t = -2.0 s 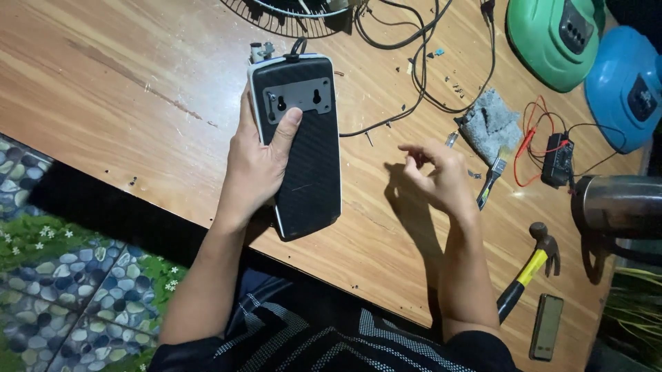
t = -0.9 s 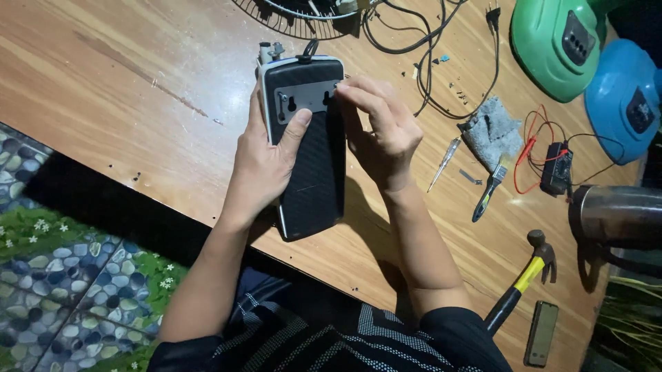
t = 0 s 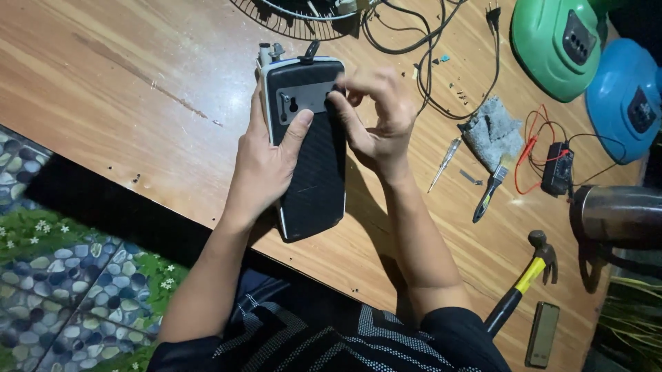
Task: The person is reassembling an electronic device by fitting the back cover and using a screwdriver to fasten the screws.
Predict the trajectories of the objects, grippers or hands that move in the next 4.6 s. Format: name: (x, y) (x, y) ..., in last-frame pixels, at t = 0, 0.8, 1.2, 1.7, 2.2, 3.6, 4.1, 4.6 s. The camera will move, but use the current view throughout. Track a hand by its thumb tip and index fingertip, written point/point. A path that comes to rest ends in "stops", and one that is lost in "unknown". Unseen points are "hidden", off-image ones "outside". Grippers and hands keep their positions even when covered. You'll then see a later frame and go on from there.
clear-handled screwdriver: (444, 165) (444, 165) (444, 165) (444, 165) (444, 165) (444, 165) (450, 153) (476, 134)
small metal screw: (377, 141) (377, 141) (374, 139) (373, 118) (344, 107) (349, 107) stops
left hand: (306, 116)/(275, 70) (309, 116)/(283, 72) (309, 116)/(280, 70) (314, 106)/(276, 64) (313, 106)/(276, 65) (322, 105)/(279, 59) (322, 105)/(281, 59) (317, 109)/(283, 61)
right hand: (331, 96)/(343, 87) (385, 123)/(387, 123) (377, 139)/(379, 141) (378, 114)/(383, 90) (346, 112)/(356, 114) (340, 107)/(353, 109) (437, 145)/(459, 141) (477, 126)/(512, 95)

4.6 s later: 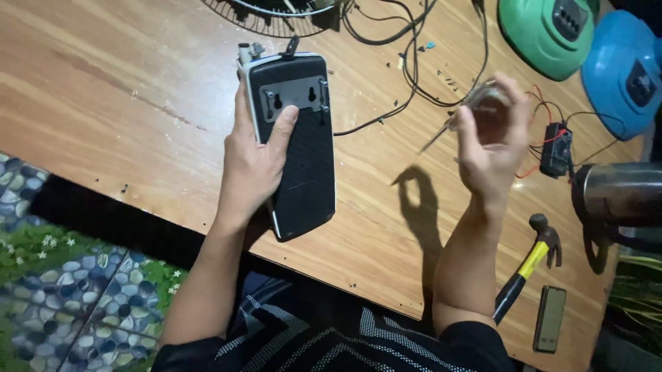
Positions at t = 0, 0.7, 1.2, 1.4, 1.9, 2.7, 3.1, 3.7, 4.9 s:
black and white device housing: (295, 147) (289, 152) (293, 153) (294, 154) (290, 155) (292, 156) (294, 155) (294, 153) (298, 163)
clear-handled screwdriver: (457, 120) (326, 131) (307, 131) (308, 134) (303, 136) (286, 142) (286, 137) (280, 142) (267, 136)
right hand: (460, 112)/(491, 77) (336, 144)/(393, 143) (324, 137)/(365, 133) (326, 138)/(363, 135) (327, 132)/(342, 126) (318, 138)/(326, 137) (305, 130)/(311, 109) (289, 141)/(302, 106) (289, 118)/(276, 95)

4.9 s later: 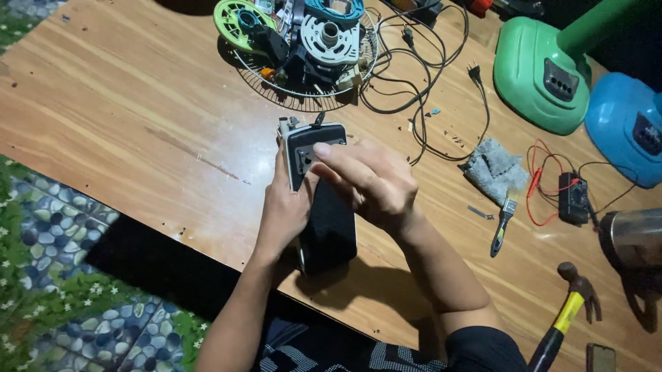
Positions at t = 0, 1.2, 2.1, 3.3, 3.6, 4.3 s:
black and white device housing: (325, 203) (418, 236) stops
clear-handled screwdriver: (316, 158) (488, 197) (489, 198) (491, 194) (479, 197) (480, 191)
left hand: (320, 160)/(292, 129) (439, 204)/(420, 171) (425, 204)/(421, 173) (428, 206)/(417, 172) stops
right hand: (321, 161)/(315, 143) (494, 205)/(504, 190) (485, 209)/(498, 191) (488, 221)/(493, 185) (473, 213)/(493, 194) (476, 214)/(485, 187)

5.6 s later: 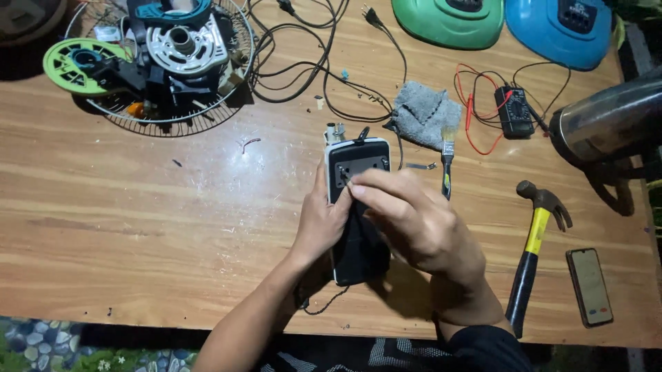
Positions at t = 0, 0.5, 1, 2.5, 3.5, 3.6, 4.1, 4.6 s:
clear-handled screwdriver: (349, 183) (361, 184) (365, 182) (367, 176) (369, 178) (369, 176) (365, 180) (361, 179)
left hand: (351, 182)/(337, 150) (365, 179)/(340, 147) stops
right hand: (367, 205)/(351, 189) (371, 197)/(373, 187) (375, 203)/(384, 187) (389, 188)/(380, 174) (396, 198)/(373, 177) (391, 192)/(372, 170) (387, 188)/(371, 166) (373, 191)/(372, 169)

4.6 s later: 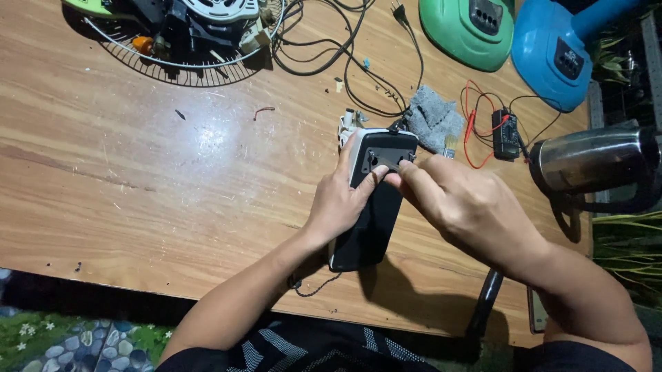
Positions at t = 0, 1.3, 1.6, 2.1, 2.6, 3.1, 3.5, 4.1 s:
right hand: (403, 184)/(407, 162) (410, 190)/(410, 169) (409, 184)/(409, 168) (406, 189)/(412, 175) (413, 195)/(409, 179) (414, 189)/(410, 177) stops

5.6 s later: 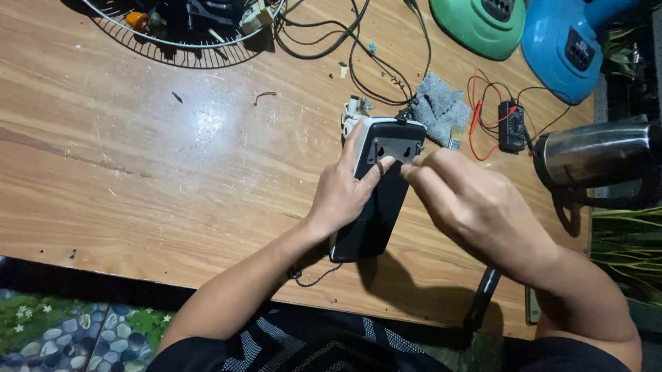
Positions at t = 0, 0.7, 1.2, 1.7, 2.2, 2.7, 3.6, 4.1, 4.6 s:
clear-handled screwdriver: (403, 161) (398, 160) (401, 156) (443, 150) (456, 167) (455, 168) (451, 167) stops
right hand: (421, 176)/(417, 165) (407, 175)/(414, 168) (411, 168)/(426, 168) (453, 167)/(461, 159) (477, 188)/(481, 180) (472, 190)/(475, 180) (467, 187)/(470, 179) (467, 185)/(472, 176) (463, 184)/(471, 168)

